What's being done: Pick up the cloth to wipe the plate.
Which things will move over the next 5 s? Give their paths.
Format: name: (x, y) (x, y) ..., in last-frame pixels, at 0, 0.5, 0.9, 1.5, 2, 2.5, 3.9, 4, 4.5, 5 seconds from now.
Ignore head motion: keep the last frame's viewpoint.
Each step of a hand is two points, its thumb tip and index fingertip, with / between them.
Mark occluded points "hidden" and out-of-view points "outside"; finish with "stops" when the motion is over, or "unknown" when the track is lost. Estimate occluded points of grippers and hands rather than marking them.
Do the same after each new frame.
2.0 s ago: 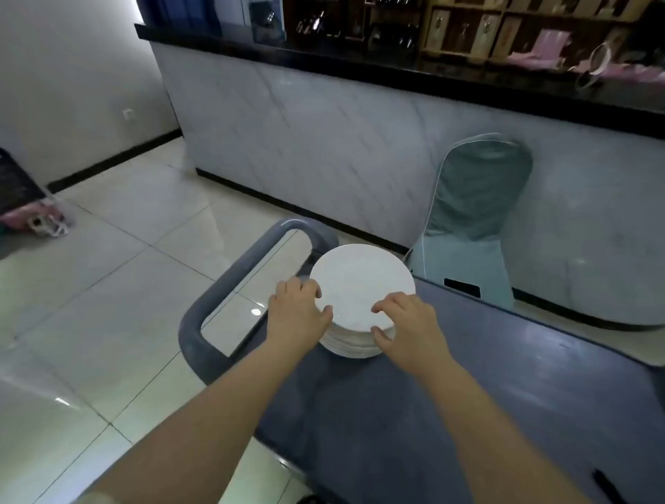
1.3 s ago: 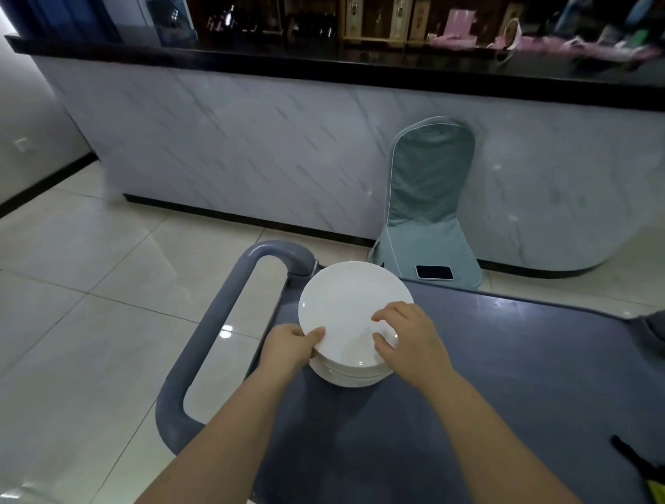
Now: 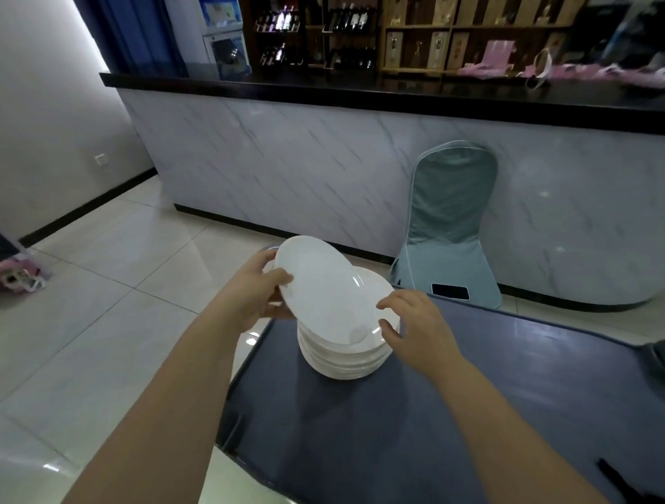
white round plate: (323, 290) (480, 356) (571, 438) (548, 418) (477, 384) (505, 402) (486, 363) (473, 344) (502, 420) (450, 404)
yellow and black cloth: (625, 486) (625, 486) outside outside (566, 398) (464, 363) (528, 316) (529, 345) (523, 311) (494, 333)
left hand: (290, 278)/(290, 255) (444, 365)/(440, 330) (526, 444)/(526, 408) (511, 438)/(506, 401) (475, 426)/(463, 374) (459, 434)/(459, 377) (451, 409)/(460, 355) (443, 393)/(449, 340) (451, 439)/(472, 389) (448, 346)/(439, 351)
right hand: (383, 324)/(380, 310) (563, 423)/(566, 409) outside outside (552, 380)/(562, 355) (448, 390)/(442, 345) (515, 336)/(524, 295) (515, 368)/(525, 326) (512, 335)/(517, 296) (474, 329)/(484, 298)

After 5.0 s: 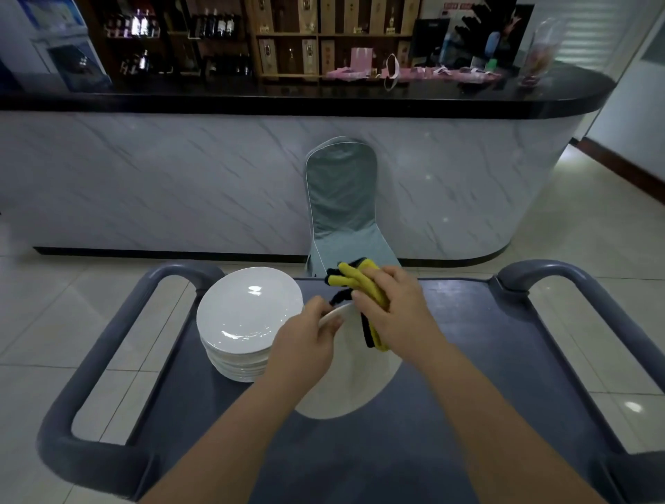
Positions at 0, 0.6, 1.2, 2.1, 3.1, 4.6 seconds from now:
white round plate: (345, 364) (333, 350) (351, 341) (344, 299) (337, 299) (337, 289)
yellow and black cloth: (363, 291) (363, 315) (385, 306) (408, 290) (383, 264) (390, 332)
left hand: (336, 314)/(329, 320) (333, 310)/(329, 312) (363, 282)/(349, 288) (294, 246)/(300, 262) (347, 229)/(341, 237) (314, 312)/(319, 298)
right hand: (352, 293)/(357, 266) (343, 337)/(345, 291) (361, 316)/(373, 293) (387, 287)/(402, 253) (363, 269)/(374, 241) (385, 336)/(381, 305)

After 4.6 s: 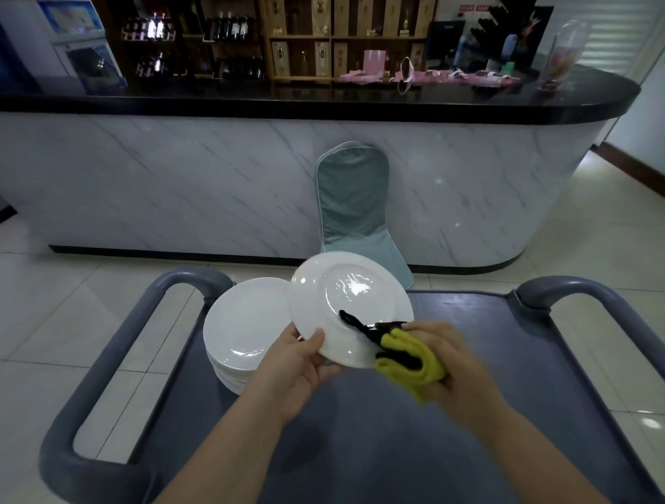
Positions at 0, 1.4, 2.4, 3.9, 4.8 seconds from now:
white round plate: (350, 309) (360, 314) (367, 376) (361, 315) (379, 341)
yellow and black cloth: (407, 361) (366, 327) (324, 317) (374, 279) (447, 317)
left hand: (325, 333)/(331, 317) (337, 349)/(336, 319) (336, 373)/(338, 347) (345, 341)/(344, 307) (350, 362)/(348, 330)
right hand: (402, 364)/(398, 330) (365, 344)/(364, 305) (322, 330)/(311, 293) (367, 286)/(370, 254) (432, 311)/(439, 289)

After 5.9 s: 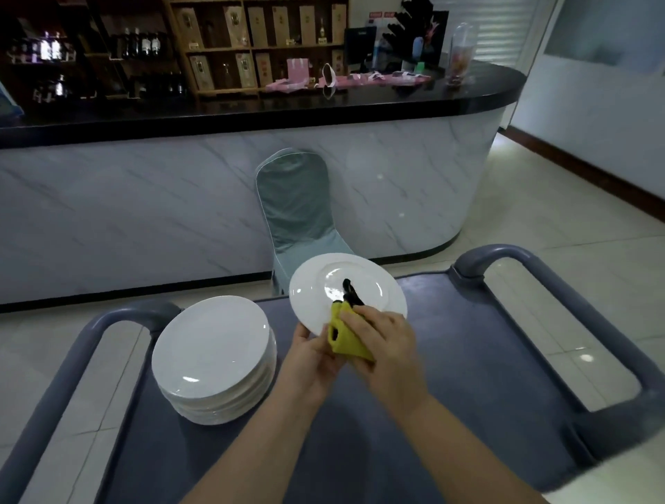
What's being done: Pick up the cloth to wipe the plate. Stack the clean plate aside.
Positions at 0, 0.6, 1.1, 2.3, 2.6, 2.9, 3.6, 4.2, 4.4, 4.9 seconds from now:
white round plate: (346, 296) (455, 284) (447, 319) (435, 330) stops
white round plate: (211, 347) (211, 347) (211, 347) (211, 347) (211, 347) (214, 348) (188, 346) (188, 353) (211, 356) (239, 361)
yellow and black cloth: (349, 329) (525, 339) (525, 343) (233, 338) (210, 353) (218, 349) (239, 327) (222, 333) (172, 394) (163, 369)
left hand: (334, 325)/(330, 305) (427, 307)/(437, 295) (430, 359)/(444, 348) (156, 388)/(135, 396) (182, 371)/(170, 406) (180, 382)/(162, 405) (131, 356)/(127, 356) (127, 392)/(120, 358) (163, 416)/(156, 372) (183, 421)/(182, 363)
right hand: (345, 345)/(346, 312) (514, 334)/(523, 315) (514, 337)/(521, 320) (223, 348)/(219, 316) (203, 361)/(199, 329) (207, 355)/(206, 325) (225, 331)/(230, 303) (216, 336)/(204, 312) (166, 402)/(159, 368) (164, 388)/(158, 346)

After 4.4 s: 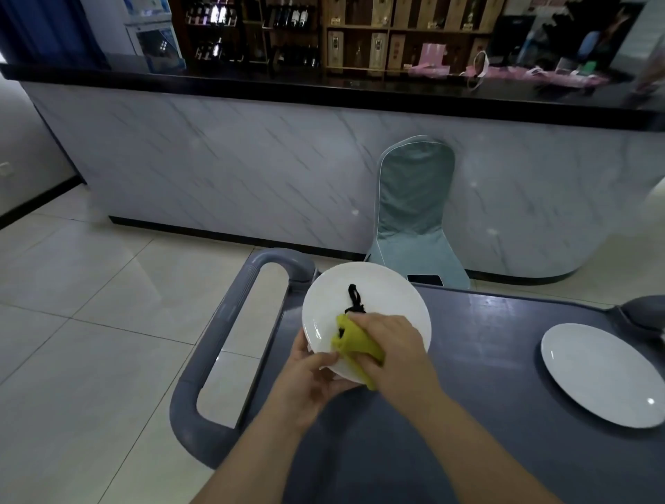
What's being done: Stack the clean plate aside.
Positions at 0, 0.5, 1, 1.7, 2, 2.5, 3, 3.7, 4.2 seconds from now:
white round plate: (366, 320) (400, 334) (426, 334) (417, 331) (401, 367) (405, 353) (421, 353) (440, 342) (443, 336)
yellow and black cloth: (356, 344) (360, 320) (403, 320) (468, 366) (518, 319) (507, 335) (494, 335) (518, 342) (534, 347)
left hand: (343, 361)/(334, 319) (373, 374)/(371, 319) (399, 380)/(401, 319) (387, 363)/(396, 309) (382, 306)/(392, 314) (407, 301)/(402, 312) (407, 300)/(412, 315) (427, 294)/(422, 293) (405, 275)/(414, 289)
right hand: (350, 350)/(347, 317) (358, 337)/(360, 298) (400, 334)/(408, 296) (460, 376)/(466, 345) (508, 326)/(519, 283) (497, 346)/(489, 293) (459, 342)/(475, 311) (494, 327)/(511, 316) (510, 329)/(535, 312)

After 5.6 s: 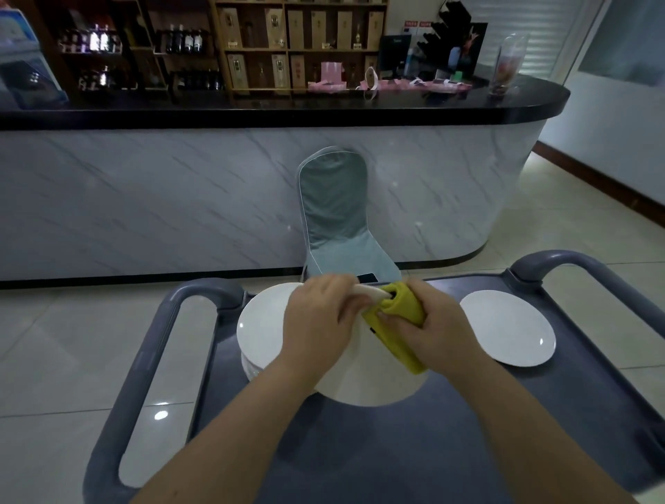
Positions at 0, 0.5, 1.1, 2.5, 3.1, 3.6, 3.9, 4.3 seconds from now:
white round plate: (364, 351) (355, 330) (361, 320) (360, 300) (385, 329) (378, 343) (369, 350) (344, 309)
yellow and black cloth: (398, 318) (404, 320) (410, 318) (349, 307) (447, 310) (375, 266) (349, 274) (372, 348)
left hand: (361, 291)/(354, 286) (331, 277)/(333, 278) (293, 292)/(304, 295) (331, 326)/(329, 304) (361, 353)/(355, 329) (351, 359)/(343, 336) (336, 362)/(333, 338) (328, 337)/(323, 316)
right hand: (381, 311)/(385, 297) (385, 308)/(392, 299) (392, 304)/(404, 294) (353, 323)/(347, 288) (433, 307)/(441, 285) (365, 268)/(366, 244) (334, 282)/(335, 257) (360, 352)/(356, 327)

